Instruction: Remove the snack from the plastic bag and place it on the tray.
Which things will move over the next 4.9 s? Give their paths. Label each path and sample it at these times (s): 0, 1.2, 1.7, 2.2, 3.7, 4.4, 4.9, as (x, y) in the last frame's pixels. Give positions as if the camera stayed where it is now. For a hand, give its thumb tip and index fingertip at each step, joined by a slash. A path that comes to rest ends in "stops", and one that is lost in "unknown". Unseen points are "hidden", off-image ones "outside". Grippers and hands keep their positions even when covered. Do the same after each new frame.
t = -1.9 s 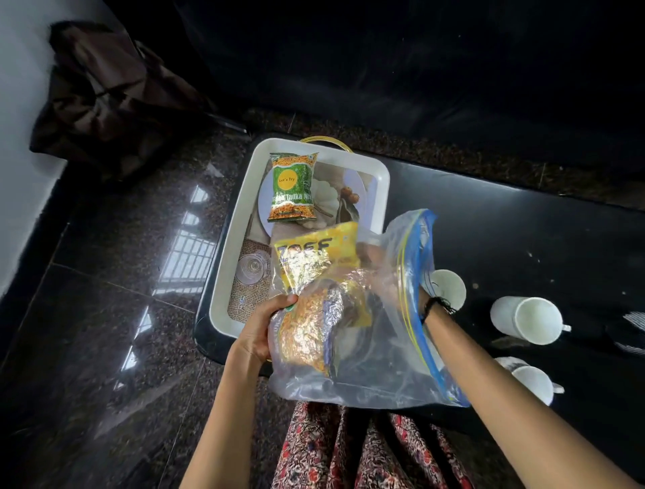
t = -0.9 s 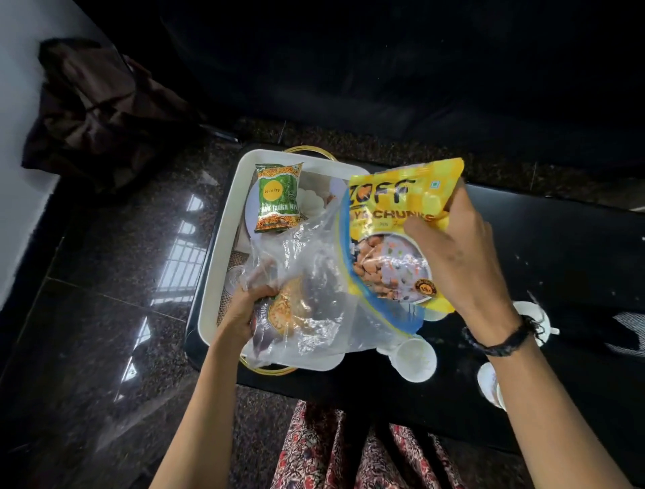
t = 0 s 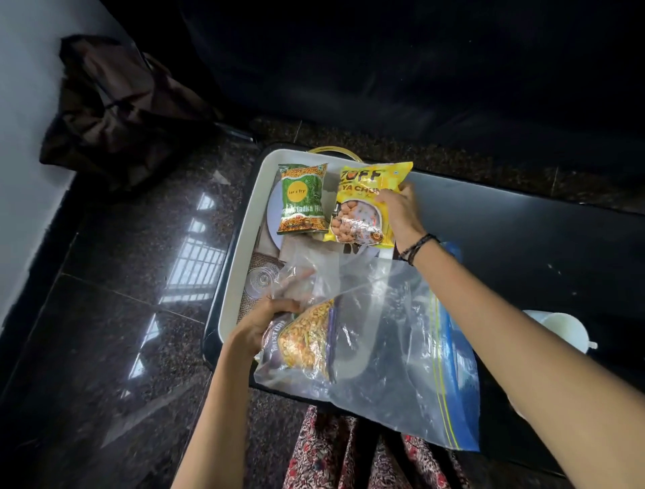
clear zip bag with blue seal: (371, 338) (374, 314) (405, 337) (384, 332) (376, 372) (406, 371) (422, 309)
brown and orange Mixture snack packet: (300, 340) (313, 330) (328, 343) (370, 325) (287, 256) (293, 262) (291, 263)
left hand: (306, 312)/(316, 275) (315, 302)/(319, 288) (337, 285)/(347, 273) (311, 280)/(327, 267) (318, 318)/(317, 322) (337, 313)/(339, 319) unknown
right hand: (375, 195)/(385, 190) (398, 299)/(391, 288) unknown

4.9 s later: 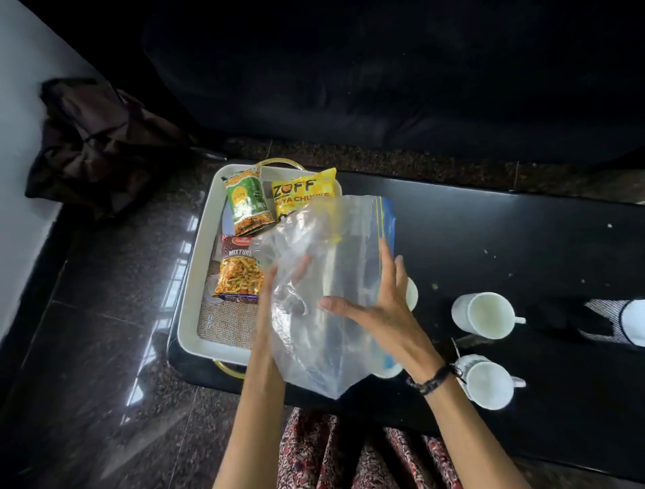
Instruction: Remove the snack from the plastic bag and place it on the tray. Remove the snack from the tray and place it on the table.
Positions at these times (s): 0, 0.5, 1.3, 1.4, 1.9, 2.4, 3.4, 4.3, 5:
clear zip bag with blue seal: (328, 292) (470, 312) (589, 382) (619, 409) outside outside hidden hidden hidden
brown and orange Mixture snack packet: (241, 268) (241, 268) (241, 268) (241, 268) (241, 268) (241, 268) (241, 268) (241, 268) (284, 255)
right hand: (321, 298)/(379, 231) (476, 296)/(459, 251) (575, 372)/(611, 307) (602, 394)/(618, 342) outside outside outside (285, 271)/(298, 260) (283, 265)/(298, 252)

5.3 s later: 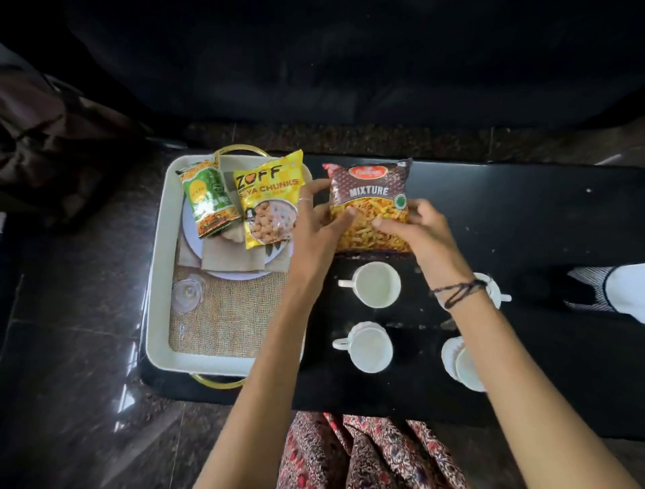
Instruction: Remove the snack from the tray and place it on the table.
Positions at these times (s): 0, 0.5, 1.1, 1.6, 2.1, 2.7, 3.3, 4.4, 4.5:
yellow Zoff soya chunks packet: (270, 200) (270, 200) (271, 195) (288, 200) (463, 212) (454, 220) (457, 226) stops
green Let's Try snack packet: (209, 197) (209, 197) (209, 197) (209, 197) (209, 197) (209, 197) (201, 193) (483, 192) (532, 198)
left hand: (354, 210)/(335, 185) (362, 212)/(346, 193) (261, 204)/(246, 198) (272, 202)/(252, 185) (444, 213)/(451, 203) (443, 219)/(444, 208) (198, 219)/(196, 215) (475, 199)/(455, 184) (530, 202)/(506, 185)
right hand: (371, 221)/(388, 206) (372, 220)/(400, 205) (284, 194)/(303, 183) (304, 202)/(329, 187) (486, 220)/(493, 204) (473, 217)/(468, 201) (236, 212)/(241, 205) (493, 213)/(508, 184) (543, 220)/(559, 194)

